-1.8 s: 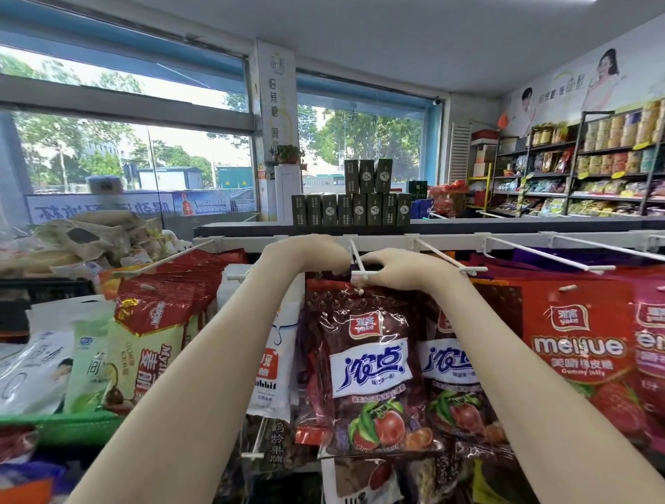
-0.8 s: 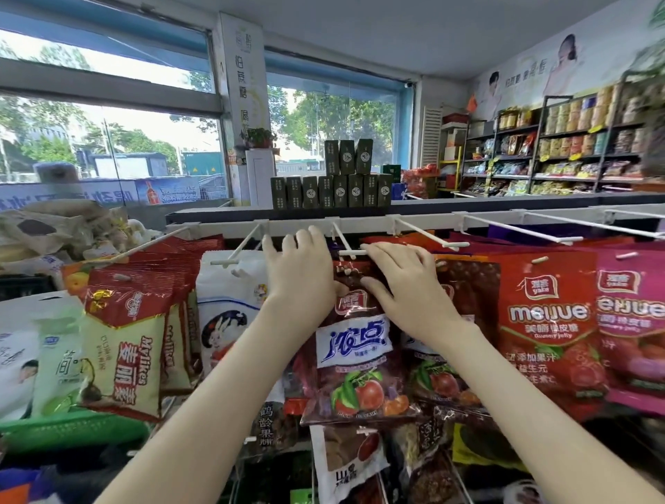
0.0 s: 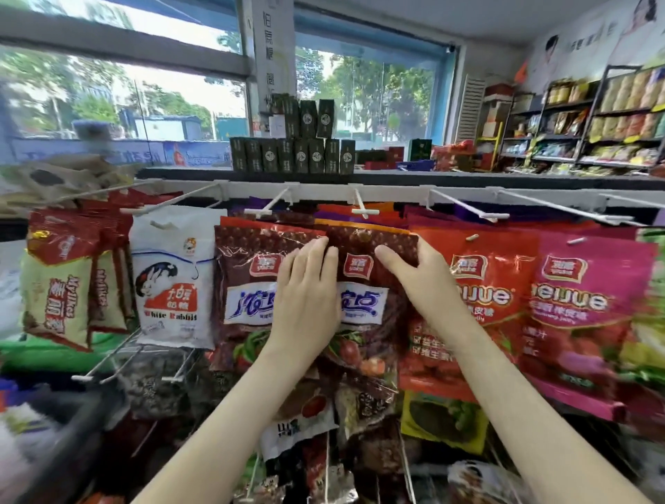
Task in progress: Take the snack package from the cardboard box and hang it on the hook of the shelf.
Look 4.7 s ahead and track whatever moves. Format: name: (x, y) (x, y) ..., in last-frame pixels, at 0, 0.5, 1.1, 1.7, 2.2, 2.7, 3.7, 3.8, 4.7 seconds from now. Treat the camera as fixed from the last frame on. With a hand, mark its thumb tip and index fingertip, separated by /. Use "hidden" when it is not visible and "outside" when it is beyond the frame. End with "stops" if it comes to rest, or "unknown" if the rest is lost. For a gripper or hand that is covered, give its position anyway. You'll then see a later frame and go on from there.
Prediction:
dark brown plum candy bag: (361, 306) (370, 308) (355, 313) (377, 310) (365, 310) (360, 303) (369, 297) (373, 295) (362, 309)
left hand: (326, 275)/(326, 249) (299, 275)/(309, 239) (315, 258)/(317, 233) (337, 244)/(329, 212) (342, 299)/(342, 284) (365, 317)/(325, 281) (352, 245)/(342, 225) (351, 240)/(340, 225) (336, 197)/(346, 192)
right hand: (377, 246)/(380, 239) (391, 237)/(384, 245) (361, 269)/(360, 257) (375, 258)/(383, 244) (366, 284)/(409, 237) (387, 297)/(420, 260) (371, 229)/(379, 225) (372, 225)/(381, 226) (374, 212)/(369, 195)

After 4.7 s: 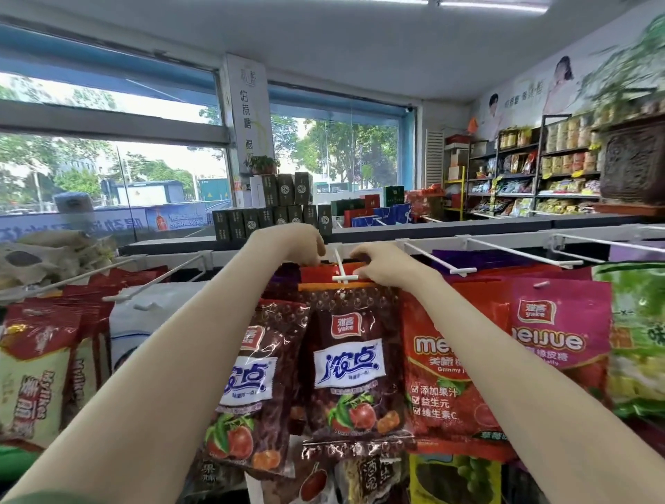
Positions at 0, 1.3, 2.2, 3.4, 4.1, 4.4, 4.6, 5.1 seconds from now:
red strawberry gummy bag: (455, 366) (455, 366) (455, 366) (455, 366) (459, 370) (448, 364) (441, 365) (441, 366)
left hand: (316, 260)/(325, 253) (308, 267)/(322, 257) (310, 263)/(327, 274) (307, 254)/(333, 257) (421, 308)/(419, 308) (451, 314)/(433, 268) (446, 308)/(421, 264) (447, 305)/(418, 259)
right hand: (354, 271)/(348, 255) (353, 262)/(349, 261) (358, 261)/(349, 267) (368, 260)/(341, 267) (437, 319)/(417, 302) (470, 302)/(470, 265) (463, 297)/(457, 261) (461, 257)/(446, 262)

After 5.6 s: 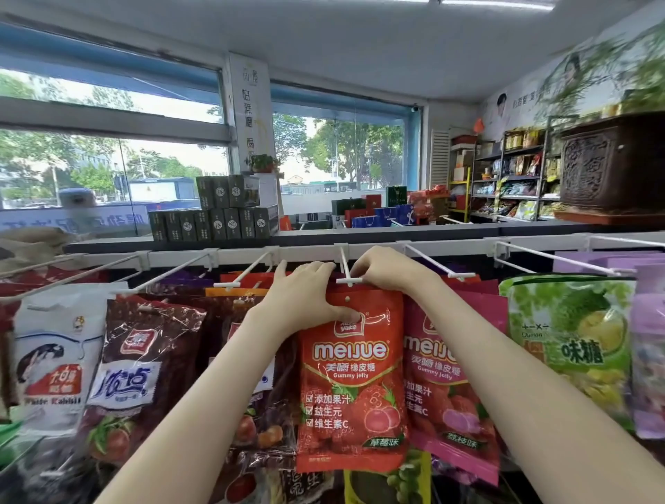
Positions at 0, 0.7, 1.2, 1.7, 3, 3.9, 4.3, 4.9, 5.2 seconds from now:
pink lychee gummy bag: (457, 379) (457, 379) (457, 379) (457, 379) (456, 362) (446, 364) (463, 368) (451, 367) (451, 367)
green durian candy bag: (572, 353) (572, 353) (572, 353) (572, 353) (572, 353) (572, 353) (572, 353) (579, 351) (550, 351)
left hand: (361, 312)/(337, 263) (362, 312)/(339, 282) (359, 313)/(324, 288) (358, 299)/(325, 271) (392, 351)/(388, 310) (414, 353)/(384, 308) (457, 365)/(436, 318) (572, 299)/(550, 260) (555, 282)/(521, 280)
right hand: (356, 279)/(347, 277) (342, 279)/(347, 286) (355, 273)/(350, 281) (352, 290)/(351, 283) (473, 329)/(468, 323) (483, 321)/(483, 303) (483, 343)/(507, 303) (611, 295)/(620, 261) (567, 278)/(550, 260)

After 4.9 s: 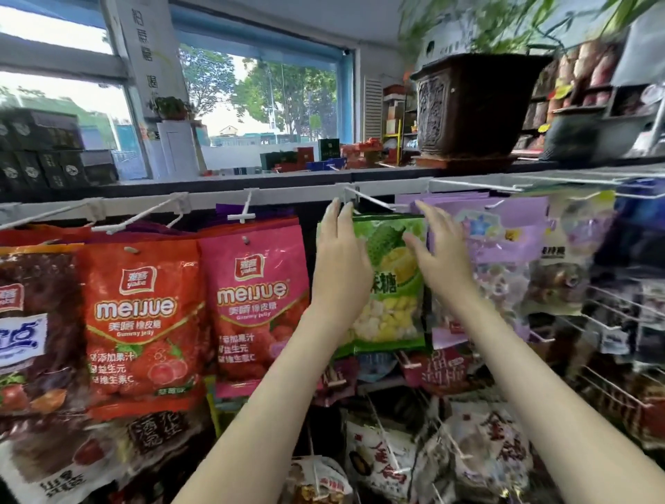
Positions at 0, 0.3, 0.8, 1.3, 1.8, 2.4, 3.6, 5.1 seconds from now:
green durian candy bag: (387, 283) (375, 286) (377, 296) (384, 294) (381, 284) stops
lilac star candy bag: (494, 270) (494, 270) (494, 270) (494, 270) (471, 279) (465, 281) (489, 273) (489, 273)
cream lollipop bag: (569, 253) (569, 253) (569, 253) (569, 253) (569, 253) (569, 253) (554, 256) (573, 247)
left hand: (359, 235)/(345, 199) (367, 222)/(347, 222) (375, 219)/(371, 226) (383, 214)/(367, 210) (449, 232)/(450, 217) (470, 199)/(456, 211) (556, 201)/(541, 203) (623, 247)/(611, 221)
right hand: (406, 230)/(417, 199) (378, 218)/(374, 202) (374, 213)/(367, 215) (386, 214)/(379, 213) (507, 215)/(506, 201) (500, 200)/(498, 201) (564, 191)/(557, 181) (624, 240)/(630, 207)

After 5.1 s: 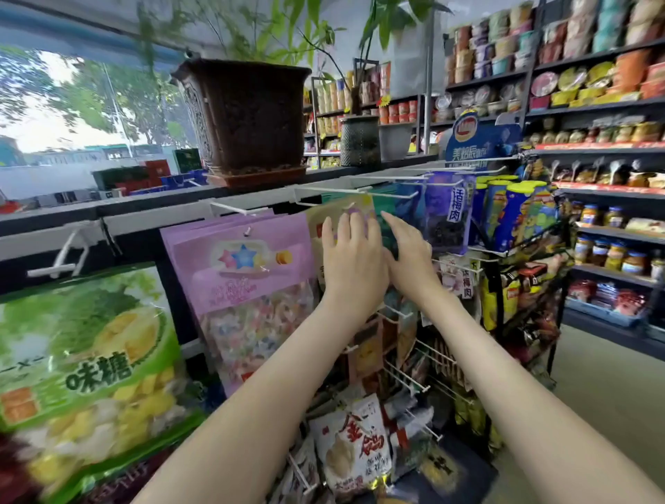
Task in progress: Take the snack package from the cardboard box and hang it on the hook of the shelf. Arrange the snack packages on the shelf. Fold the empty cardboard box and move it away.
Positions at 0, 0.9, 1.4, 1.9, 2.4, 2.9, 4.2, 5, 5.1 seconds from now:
left hand: (375, 255)/(365, 230) outside outside outside outside outside outside outside outside
right hand: (382, 245)/(382, 213) outside outside outside outside outside outside outside outside

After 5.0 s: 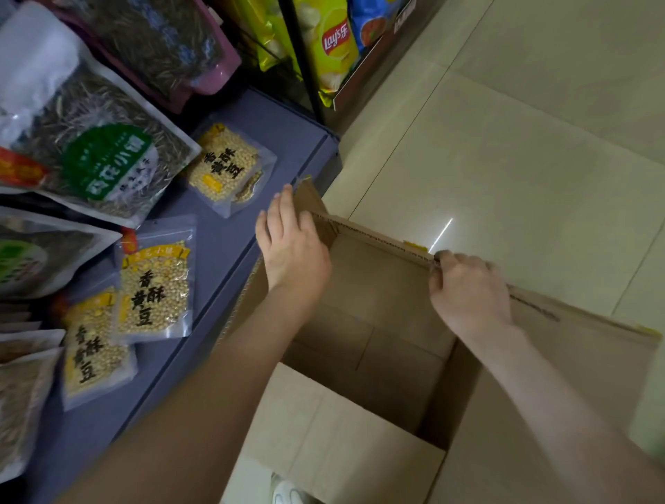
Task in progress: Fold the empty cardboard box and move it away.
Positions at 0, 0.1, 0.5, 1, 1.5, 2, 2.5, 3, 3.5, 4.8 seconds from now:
cardboard box with red print: (369, 364) (369, 357) (382, 379) (388, 386) (382, 372) (382, 368) (466, 420) hidden hidden hidden
left hand: (312, 238)/(302, 210) (298, 266)/(291, 224) (340, 369)/(341, 317) (333, 403)/(332, 345) (364, 407)/(365, 349) (351, 397)/(350, 341) (474, 383)/(480, 289) unknown
right hand: (435, 263)/(439, 256) (415, 301)/(419, 273) (411, 359)/(414, 332) (556, 454)/(610, 462) (374, 419)/(417, 379) (356, 414)/(417, 368) (497, 433)/(568, 324) unknown

